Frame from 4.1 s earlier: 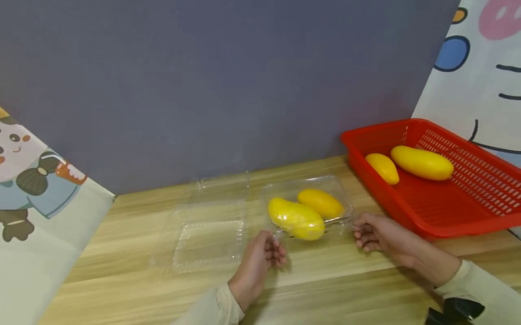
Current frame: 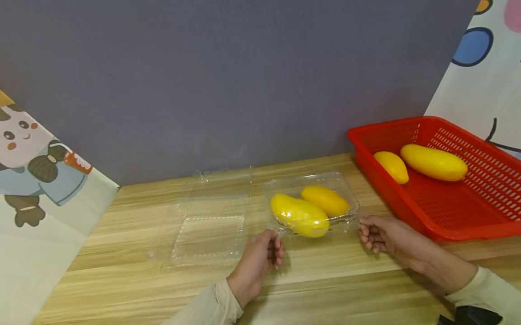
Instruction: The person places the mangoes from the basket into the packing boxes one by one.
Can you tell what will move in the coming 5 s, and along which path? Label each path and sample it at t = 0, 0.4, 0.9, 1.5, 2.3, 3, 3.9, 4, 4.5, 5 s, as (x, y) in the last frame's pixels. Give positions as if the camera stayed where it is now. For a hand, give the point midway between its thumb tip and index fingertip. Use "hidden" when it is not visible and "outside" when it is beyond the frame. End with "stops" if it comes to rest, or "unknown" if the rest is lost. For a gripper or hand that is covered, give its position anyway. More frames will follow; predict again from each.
clear plastic clamshell box with two mangoes: (311, 207) (311, 206) (311, 206) (312, 206) (312, 206) (311, 205) (312, 195) (312, 194) (312, 186) (312, 181)
left hand: (280, 240) (280, 240) (280, 240) (296, 256) (301, 246) (305, 248) (304, 229) (304, 226) (305, 216) (309, 206)
right hand: (365, 228) (366, 228) (362, 234) (353, 253) (342, 247) (337, 244) (323, 222) (323, 220) (322, 208) (322, 202)

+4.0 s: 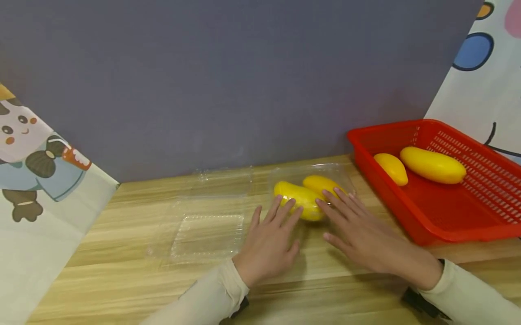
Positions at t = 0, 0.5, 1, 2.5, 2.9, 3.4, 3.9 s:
clear plastic clamshell box with two mangoes: (313, 194) (312, 186) (312, 181) hidden (309, 166) hidden hidden
left hand: (304, 226) (305, 216) (309, 206) unknown
right hand: (323, 220) (322, 208) (322, 202) unknown

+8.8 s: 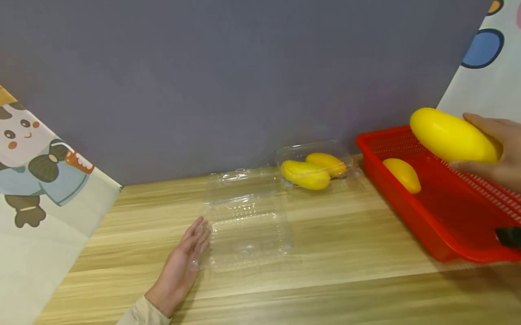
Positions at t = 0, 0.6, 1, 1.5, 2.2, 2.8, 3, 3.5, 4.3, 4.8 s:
large yellow mango: (455, 139) (448, 142) (403, 165) (372, 184) (329, 206) (302, 219) (298, 220) (280, 220) (260, 231) (250, 234)
right hand: (471, 137) (456, 141) (408, 168) (377, 187) (335, 210) (307, 221) (302, 222) (282, 222) (257, 233) (251, 236)

